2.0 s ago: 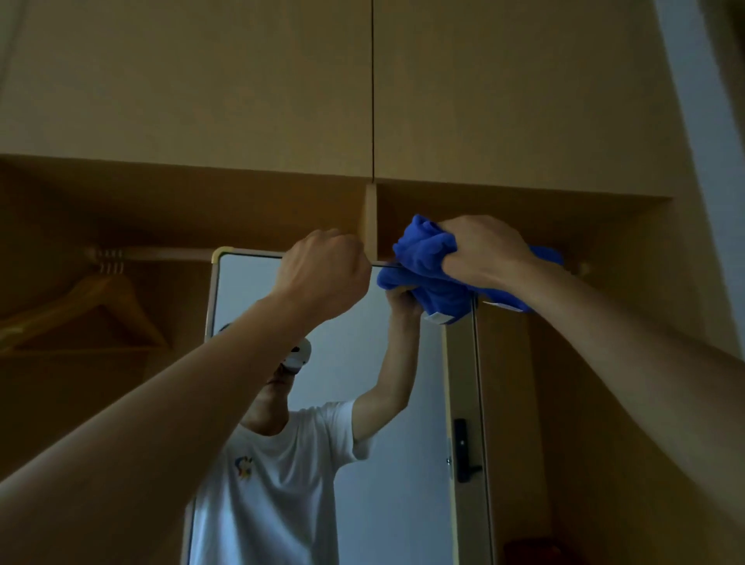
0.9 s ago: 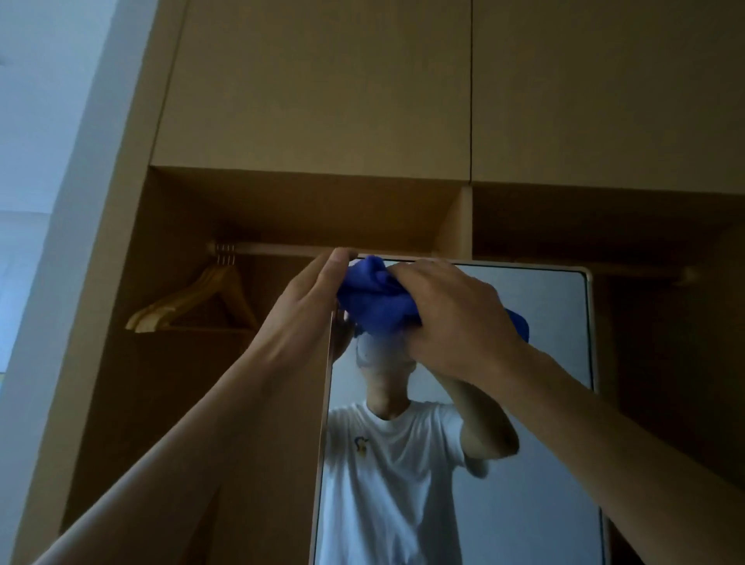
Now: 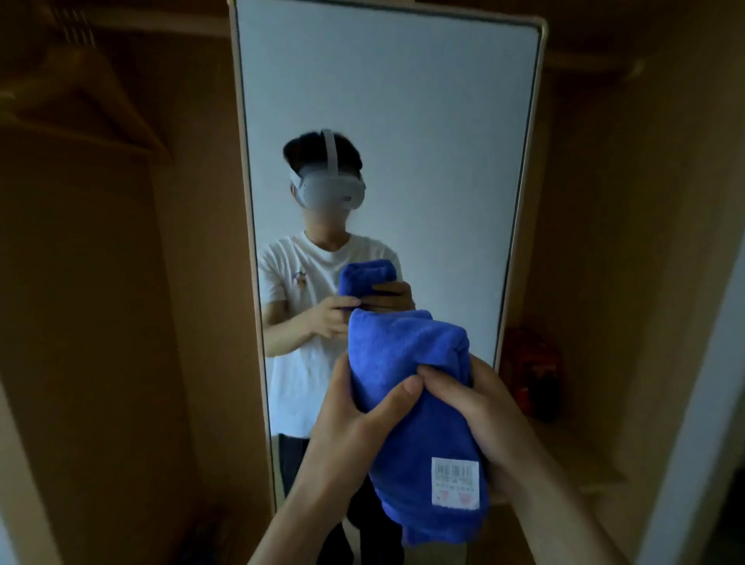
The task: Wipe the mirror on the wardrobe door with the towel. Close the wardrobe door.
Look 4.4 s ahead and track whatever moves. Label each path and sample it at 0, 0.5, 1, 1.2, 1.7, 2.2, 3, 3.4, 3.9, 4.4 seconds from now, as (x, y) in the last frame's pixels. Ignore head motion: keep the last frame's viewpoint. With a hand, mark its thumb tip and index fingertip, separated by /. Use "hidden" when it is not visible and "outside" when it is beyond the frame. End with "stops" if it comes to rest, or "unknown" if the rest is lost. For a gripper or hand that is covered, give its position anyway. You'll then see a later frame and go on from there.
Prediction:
blue towel: (416, 419) (487, 519) outside (496, 563) outside outside outside outside (376, 544) (376, 507)
mirrored wardrobe door: (382, 291) (382, 291) (382, 291) (368, 325) (396, 329) (401, 321) (385, 324) (381, 321) (372, 302) (365, 292)
left hand: (428, 384)/(392, 346) (483, 477)/(452, 461) (493, 535)/(443, 508) (496, 517)/(441, 480) (522, 543)/(469, 493) (421, 540)/(425, 527) (371, 552)/(373, 549) (385, 503)/(378, 511) (373, 436)/(367, 450) (368, 413)/(360, 430)
right hand: (419, 368)/(407, 356) (488, 462)/(479, 445) (502, 441)/(501, 405) (489, 435)/(488, 398) (508, 460)/(492, 443) (475, 500)/(461, 474) (397, 510)/(392, 497) (393, 487)/(389, 473) (380, 429)/(377, 426) (373, 409)/(380, 414)

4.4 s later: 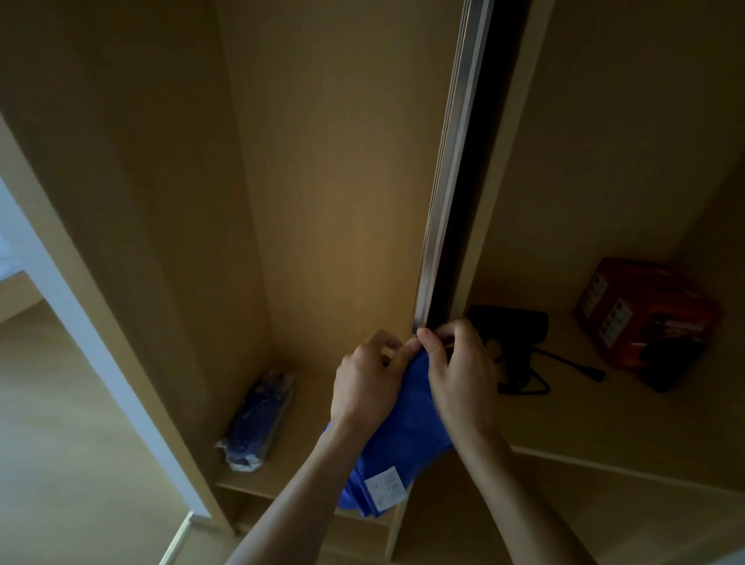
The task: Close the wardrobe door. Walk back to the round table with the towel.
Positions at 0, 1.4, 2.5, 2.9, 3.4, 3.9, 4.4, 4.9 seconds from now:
blue towel: (402, 437) (345, 513) outside outside outside outside outside outside
mirrored wardrobe door: (446, 175) (422, 297) stops
left hand: (415, 334)/(404, 349) (332, 403)/(333, 445) (422, 546)/outside (405, 528)/(426, 512) outside outside outside outside
right hand: (422, 331)/(430, 338) (368, 458)/(388, 453) outside outside outside outside outside outside

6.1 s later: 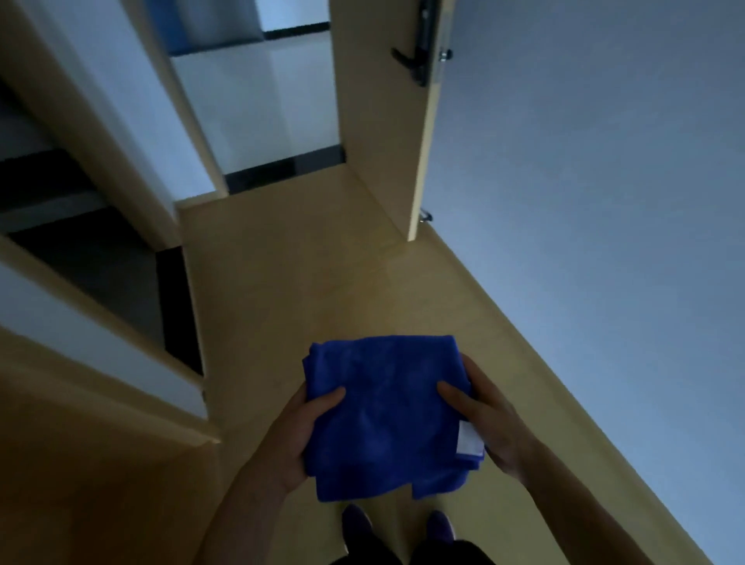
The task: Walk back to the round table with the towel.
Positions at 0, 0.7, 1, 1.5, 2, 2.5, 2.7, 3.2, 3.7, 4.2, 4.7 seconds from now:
blue towel: (390, 415) outside outside hidden hidden hidden hidden hidden hidden hidden hidden
left hand: (347, 386)/(346, 365) outside outside unknown
right hand: (439, 380)/(434, 352) outside outside unknown

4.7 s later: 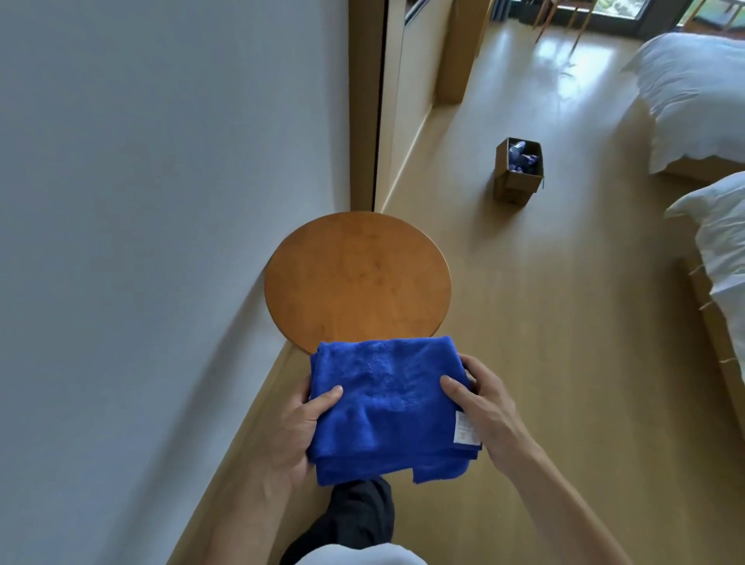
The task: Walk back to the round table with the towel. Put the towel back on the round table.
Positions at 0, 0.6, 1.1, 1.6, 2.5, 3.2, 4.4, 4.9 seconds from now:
blue towel: (390, 408) (377, 264) (376, 234) (360, 254) (340, 270) stops
left hand: (347, 387)/(346, 363) (348, 256)/(340, 243) (357, 238)/(333, 238) (348, 266)/(326, 262) (306, 275)/(303, 283) (316, 290)/(299, 286) (337, 277)/(320, 268) (334, 261)/(318, 255)
right hand: (444, 377)/(438, 360) (414, 245)/(408, 231) (387, 207)/(379, 202) (366, 233)/(355, 229) (339, 247)/(341, 249) (347, 247)/(330, 235) (350, 269)/(337, 262) (371, 274)/(359, 262)

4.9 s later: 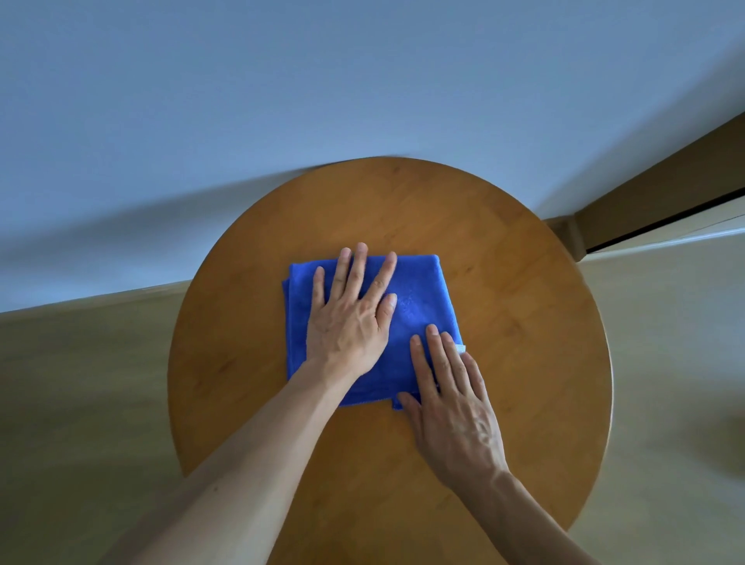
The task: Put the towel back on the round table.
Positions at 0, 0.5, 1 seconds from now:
left hand: (388, 294)/(383, 251) (366, 342)/(342, 296) (358, 352)/(321, 302)
right hand: (408, 390)/(425, 342) (400, 331)/(417, 285) (411, 334)/(440, 275)

